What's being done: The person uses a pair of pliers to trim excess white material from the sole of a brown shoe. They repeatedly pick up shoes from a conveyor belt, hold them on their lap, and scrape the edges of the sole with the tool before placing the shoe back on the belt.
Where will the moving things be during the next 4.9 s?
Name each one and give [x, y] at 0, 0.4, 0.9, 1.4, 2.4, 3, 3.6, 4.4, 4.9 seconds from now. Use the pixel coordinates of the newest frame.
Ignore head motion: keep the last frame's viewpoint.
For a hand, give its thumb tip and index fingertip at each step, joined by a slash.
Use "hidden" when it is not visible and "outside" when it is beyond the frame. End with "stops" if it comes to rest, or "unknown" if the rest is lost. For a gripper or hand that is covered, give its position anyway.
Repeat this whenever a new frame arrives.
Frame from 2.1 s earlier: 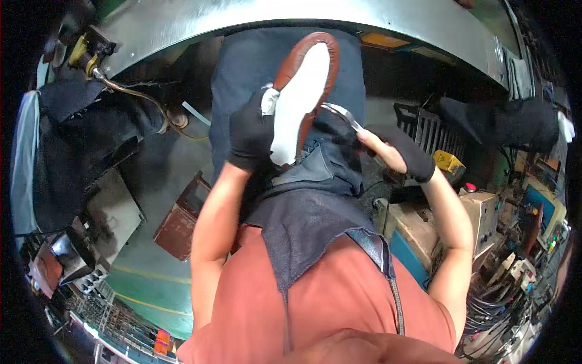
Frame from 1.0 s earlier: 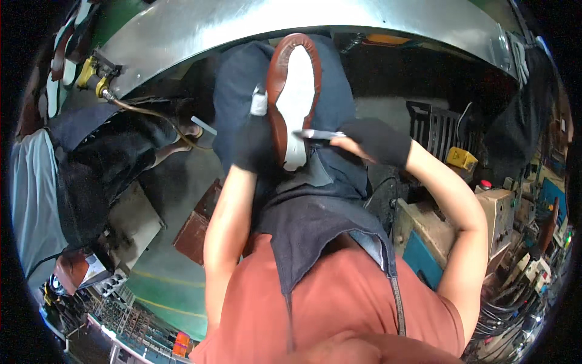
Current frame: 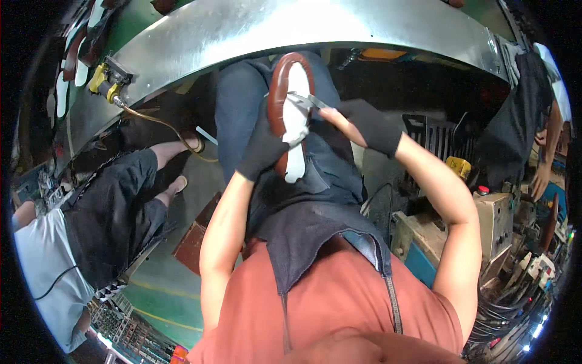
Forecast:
metal lasting pliers: [311, 103] [332, 137] [318, 91] [319, 103] [299, 128] [303, 135] [321, 240] [329, 238] [314, 103]
brown shoe with white sole: [292, 114] [225, 67] outside outside outside hidden hidden hidden hidden
brown shoe with white sole: hidden outside outside outside [268, 135] [265, 128] [277, 192] [284, 190] [290, 122]
left hand: [300, 132]/[284, 102] [217, 49]/[218, 44] outside outside [242, 74]/[265, 76] [244, 79]/[276, 82] [224, 177]/[280, 161] [265, 159]/[287, 142] [288, 111]/[276, 101]
right hand: [323, 119]/[330, 127] [338, 139]/[327, 158] [324, 95]/[324, 81] [326, 104]/[316, 110] [308, 138]/[289, 141] [314, 142]/[298, 166] [320, 240]/[313, 221] [317, 221]/[312, 205] [319, 111]/[319, 135]

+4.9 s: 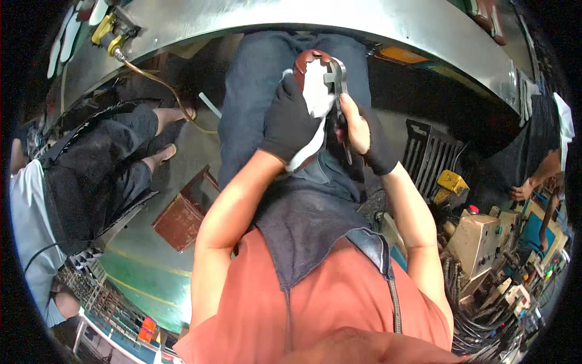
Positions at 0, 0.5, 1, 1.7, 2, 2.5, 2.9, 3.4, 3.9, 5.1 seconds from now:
metal lasting pliers: [339, 91] [339, 111] [357, 91] [349, 137] [338, 127] [377, 147] [364, 126] [323, 128] [367, 122] [355, 108]
brown shoe with white sole: [312, 105] [323, 110] [325, 94] [319, 106] [325, 95] [246, 108] [326, 101] [317, 93] [297, 80] [308, 95]
left hand: [307, 92]/[295, 80] [305, 139]/[304, 106] [319, 89]/[306, 61] [308, 132]/[304, 121] [321, 136]/[302, 116] [254, 123]/[244, 89] [314, 114]/[301, 86] [321, 136]/[302, 102] [292, 104]/[277, 90] [296, 77]/[304, 70]
right hand: [345, 101]/[337, 125] [352, 122]/[367, 126] [378, 111]/[397, 114] [360, 145]/[361, 159] [348, 145]/[352, 150] [375, 162]/[365, 167] [375, 143]/[374, 157] [336, 139]/[352, 129] [323, 158]/[329, 145] [362, 123]/[366, 127]

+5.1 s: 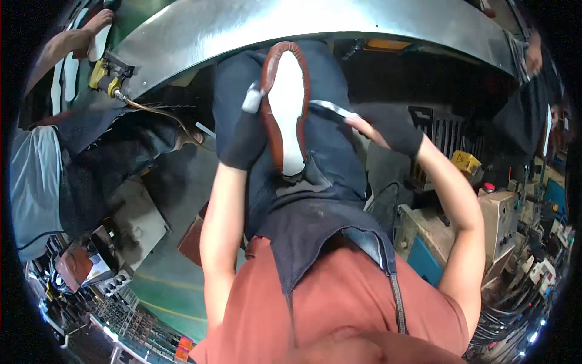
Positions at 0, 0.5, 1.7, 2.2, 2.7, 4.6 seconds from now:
metal lasting pliers: [335, 109] [319, 96] [328, 88] [333, 95] [337, 97] [338, 216]
brown shoe with white sole: [286, 107] [288, 111] outside outside outside hidden
brown shoe with white sole: hidden hidden outside outside outside [273, 187]
left hand: [269, 94]/[279, 84] [274, 111]/[276, 99] outside outside outside [297, 232]/[264, 150]
right hand: [342, 123]/[351, 125] [331, 115]/[341, 128] [335, 93]/[327, 99] [336, 101]/[329, 111] [343, 96]/[331, 119] [332, 226]/[334, 208]

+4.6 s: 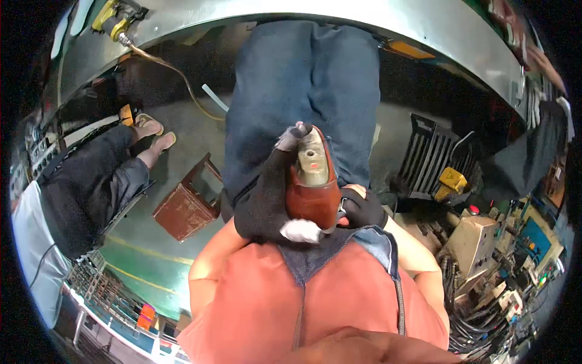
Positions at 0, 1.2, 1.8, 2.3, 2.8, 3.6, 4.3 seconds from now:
metal lasting pliers: [341, 211] [354, 132] [335, 129] [319, 140] [332, 151] [365, 162] [336, 123]
brown shoe with white sole: [313, 180] [336, 114] [316, 114] [322, 99] [321, 104] [275, 119] [334, 87]
left hand: [316, 228]/[294, 132] [323, 86]/[323, 75] [290, 125]/[291, 109] [319, 144]/[315, 120] [309, 142]/[303, 125] [251, 131]/[214, 75] [324, 133]/[306, 95]
right hand: [333, 220]/[339, 203] [368, 135]/[364, 150] [350, 144]/[353, 144] [340, 163]/[339, 155] [346, 168]/[353, 173] [371, 183]/[373, 186] [352, 140]/[368, 133]

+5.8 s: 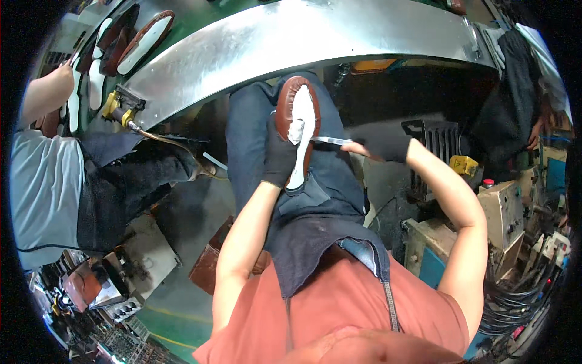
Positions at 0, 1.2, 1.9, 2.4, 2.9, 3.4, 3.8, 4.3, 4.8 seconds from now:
metal lasting pliers: [331, 141] [306, 148] [304, 135] [310, 146] [320, 151] [294, 145] [296, 143] [298, 140] [301, 136]
brown shoe with white sole: [297, 129] [191, 36] [192, 6] [192, 6] [192, 6] [192, 6] hidden hidden hidden
brown shoe with white sole: hidden outside outside outside [274, 156] [276, 145] [263, 165] [275, 197] [276, 146]
left hand: [301, 124]/[290, 112] [193, 21]/[189, 20] outside [243, 30]/[238, 16] [265, 134]/[264, 114] [264, 110]/[286, 110] [277, 182]/[263, 140] [312, 222]/[263, 182] [262, 137]/[268, 125]
right hand: [344, 152]/[360, 150] [312, 159]/[310, 157] [308, 143]/[306, 151] [314, 155]/[313, 160] [326, 165]/[328, 184] [304, 150]/[294, 166] [293, 203]/[294, 196] [329, 244]/[325, 225] [310, 157]/[319, 172]

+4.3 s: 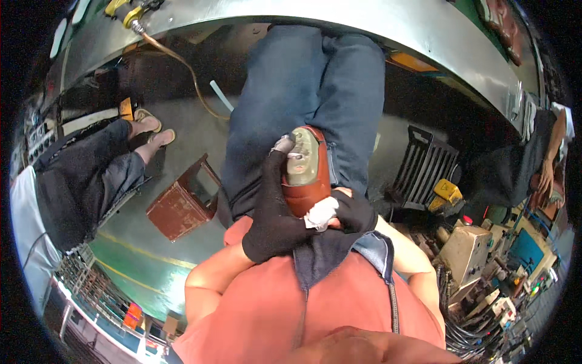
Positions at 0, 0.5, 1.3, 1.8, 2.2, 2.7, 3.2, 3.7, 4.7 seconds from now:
metal lasting pliers: [349, 114] [356, 112] [344, 109] [339, 86] [345, 136] [340, 144] [334, 143] [372, 127] [346, 124]
brown shoe with white sole: [306, 173] [315, 108] [319, 110] [315, 112] [320, 108] [320, 112] [324, 112] [333, 97] [332, 80]
left hand: [334, 213]/[292, 148] [303, 91]/[309, 78] [305, 105]/[308, 91] [324, 107]/[312, 74] [300, 135]/[304, 126] [303, 150]/[306, 137] [311, 169]/[297, 127] [318, 121]/[309, 94] [325, 106]/[306, 72]
right hand: [323, 229]/[326, 209] [360, 141]/[355, 158] [352, 126]/[361, 128] [360, 123]/[363, 117] [356, 150]/[362, 163] [353, 162]/[358, 167] [338, 160]/[343, 164] [383, 144]/[370, 162] [360, 147]/[379, 146]

